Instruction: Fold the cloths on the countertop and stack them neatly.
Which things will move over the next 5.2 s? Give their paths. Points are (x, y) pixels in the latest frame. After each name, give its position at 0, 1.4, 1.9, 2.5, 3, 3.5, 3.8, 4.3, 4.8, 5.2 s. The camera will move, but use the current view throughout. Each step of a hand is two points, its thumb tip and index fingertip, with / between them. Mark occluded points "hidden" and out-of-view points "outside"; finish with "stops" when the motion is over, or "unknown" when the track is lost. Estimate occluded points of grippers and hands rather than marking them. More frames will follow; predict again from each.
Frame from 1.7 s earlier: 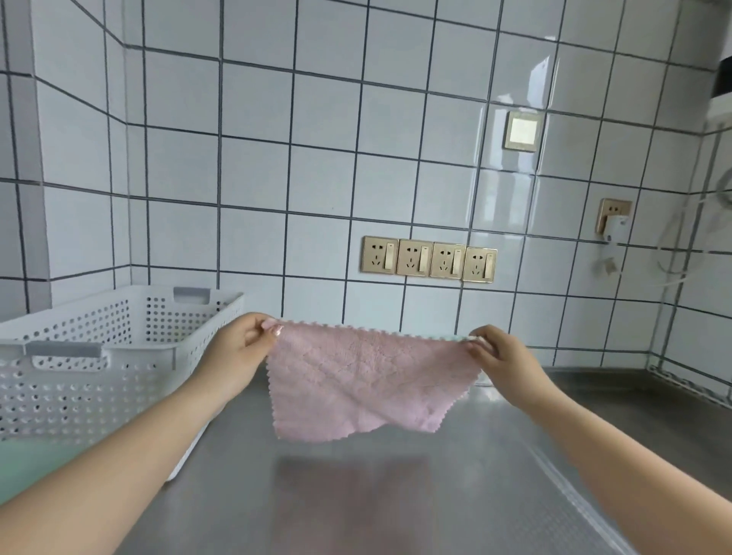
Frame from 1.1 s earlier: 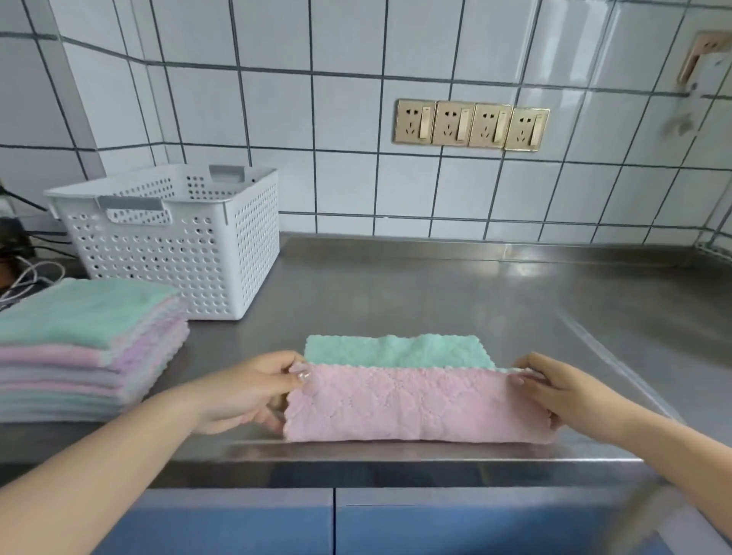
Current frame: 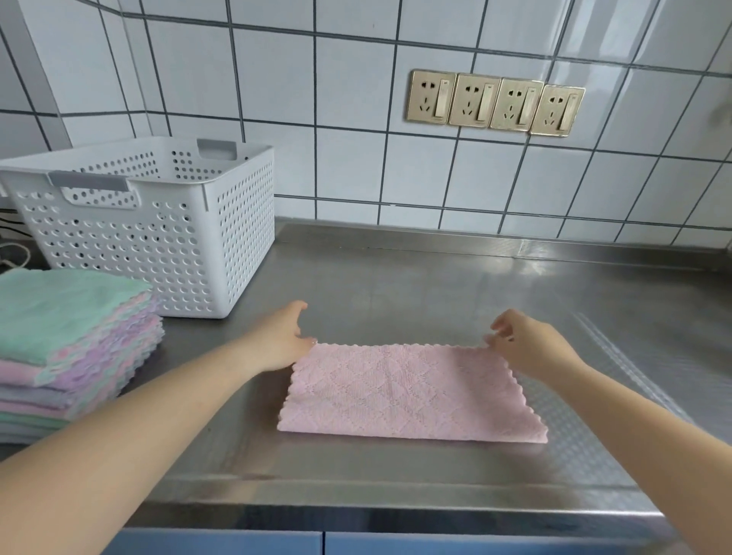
pink cloth with green underside: (409, 391) (415, 398) (384, 460) (386, 468) (374, 367) (380, 379) (384, 379) (377, 381) (377, 380) (367, 385)
left hand: (314, 335)/(305, 300) (387, 432)/(401, 434) (297, 430)/(328, 436) (316, 496)/(357, 438) (343, 370)/(312, 310) (340, 370)/(333, 362) (340, 357)/(338, 343) (362, 374)/(345, 333) (344, 377)/(346, 352) (319, 366)/(342, 347)
right hand: (486, 335)/(492, 329) (422, 365)/(396, 366) (453, 434)/(420, 433) (458, 497)/(410, 462) (411, 357)/(412, 350) (420, 366)/(395, 344) (423, 351)/(425, 335) (381, 371)/(390, 339) (408, 385)/(405, 356) (419, 377)/(400, 339)

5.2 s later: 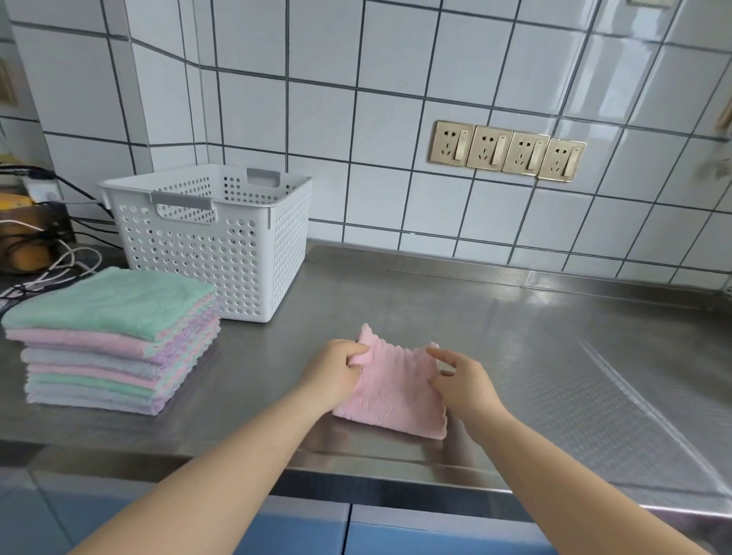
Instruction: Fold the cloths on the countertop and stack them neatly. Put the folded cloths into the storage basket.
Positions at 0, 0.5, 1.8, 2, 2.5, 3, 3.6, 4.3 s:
pink cloth with green underside: (395, 386) (253, 287) (135, 308) (133, 311) (135, 301) (133, 299) (343, 285) (436, 215)
stack of folded pastel cloths: (114, 340) (114, 340) (114, 340) (114, 340) (114, 340) (116, 357) (339, 338) (437, 247)
left hand: (353, 367)/(373, 352) (211, 255)/(227, 233) (132, 287)/(147, 268) (134, 288)/(145, 270) (120, 283)/(116, 309) (105, 278)/(111, 322) (319, 275)/(327, 299) (423, 204)/(427, 220)
right hand: (440, 381)/(424, 348) (304, 282)/(302, 258) (140, 290)/(166, 304) (140, 291)/(169, 293) (155, 293)/(217, 306) (155, 301)/(177, 339) (373, 278)/(348, 309) (459, 206)/(435, 225)

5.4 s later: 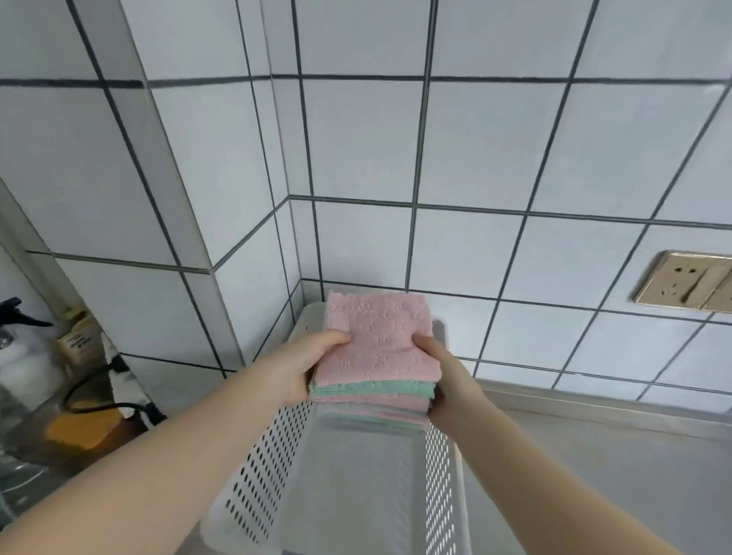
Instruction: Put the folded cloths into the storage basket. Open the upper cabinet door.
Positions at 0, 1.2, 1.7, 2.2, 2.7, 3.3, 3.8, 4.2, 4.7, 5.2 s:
pink cloth with green underside: (377, 339) (361, 377) (341, 381) (345, 387) (345, 386) (338, 382) (344, 385) stops
stack of folded pastel cloths: (373, 396) (356, 421) (360, 433) (359, 437) (368, 432) (368, 428) (348, 433) (330, 438) stops
left hand: (355, 340)/(358, 347) (344, 360)/(342, 321) (366, 389)/(368, 352) (368, 378)/(367, 353) (367, 477)/(374, 456) (373, 464)/(382, 431) (391, 442)/(392, 417) (417, 447)/(423, 424) (333, 495)/(348, 475) outside
right hand: (408, 339)/(396, 343) (372, 385)/(380, 384) (367, 368)/(377, 355) (382, 382)/(395, 377) (387, 381)/(387, 392) (359, 383)/(373, 382) (395, 371)/(400, 368) (447, 418)/(440, 400) (453, 502)/(450, 465) outside

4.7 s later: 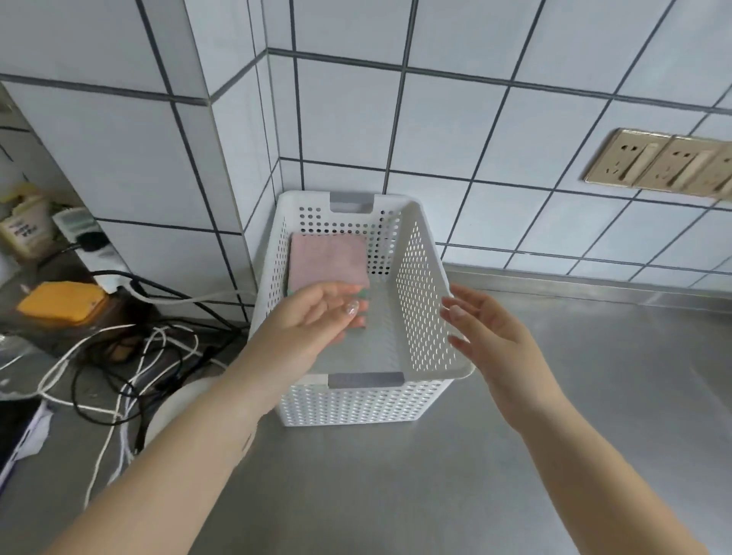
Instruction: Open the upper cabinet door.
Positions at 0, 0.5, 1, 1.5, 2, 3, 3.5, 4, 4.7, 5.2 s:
left hand: (354, 303)/(365, 290) (318, 445)/(343, 439) outside unknown
right hand: (448, 308)/(444, 285) (426, 512)/(447, 488) unknown

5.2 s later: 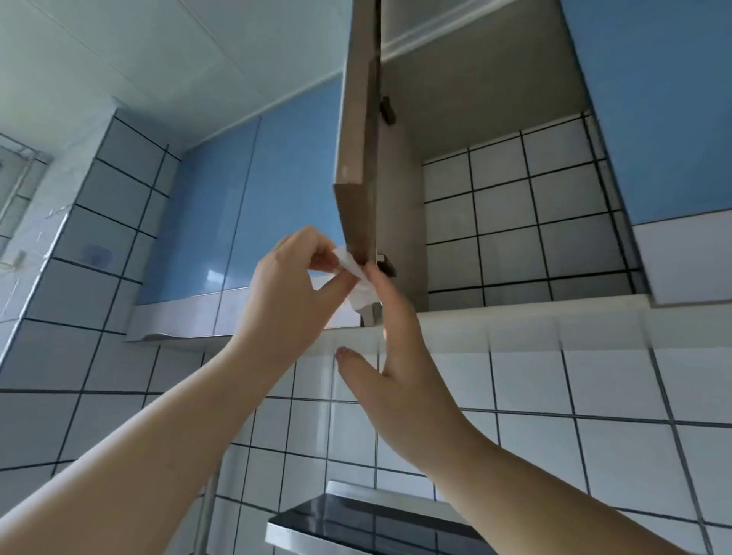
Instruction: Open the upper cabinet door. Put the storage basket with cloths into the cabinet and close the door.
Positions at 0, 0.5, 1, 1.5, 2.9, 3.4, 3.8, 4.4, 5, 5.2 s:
blue upper cabinet door: (358, 126) (268, 150) (267, 152) (286, 183) stops
left hand: (359, 269)/(345, 266) (249, 278)/(238, 272) (230, 291)/(215, 285) (148, 449)/(139, 412) unknown
right hand: (335, 349)/(359, 260) (210, 347)/(235, 270) (232, 345)/(246, 272) (219, 450)/(253, 358) unknown

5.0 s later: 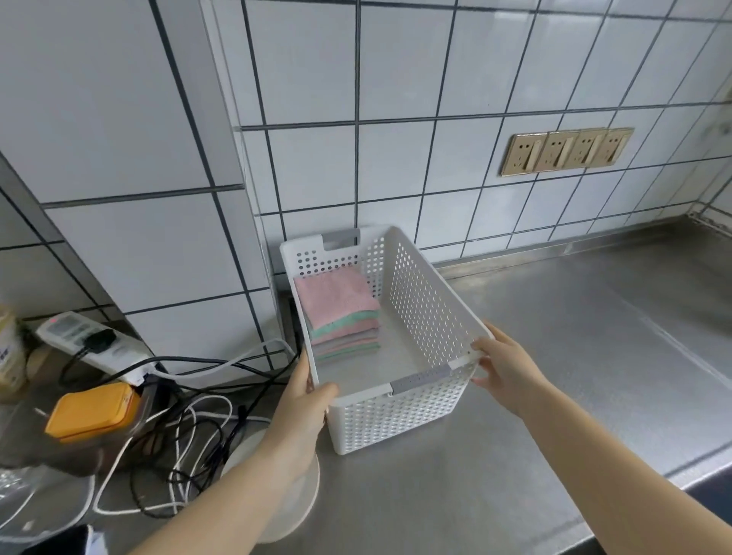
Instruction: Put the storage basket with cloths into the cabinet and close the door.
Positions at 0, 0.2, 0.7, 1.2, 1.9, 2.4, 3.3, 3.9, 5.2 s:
pink cloth with green underside: (336, 295) (347, 299) (337, 329) hidden hidden hidden hidden hidden hidden
stack of folded pastel cloths: (344, 332) (351, 338) (284, 421) hidden hidden hidden hidden hidden hidden
white perforated storage basket: (380, 340) (388, 348) (376, 410) hidden hidden hidden hidden hidden hidden
left hand: (339, 391)/(339, 338) (339, 392)/(339, 338) (257, 463)/(273, 401) unknown
right hand: (473, 351)/(460, 323) (483, 369)/(471, 333) (502, 515)/(504, 438) unknown

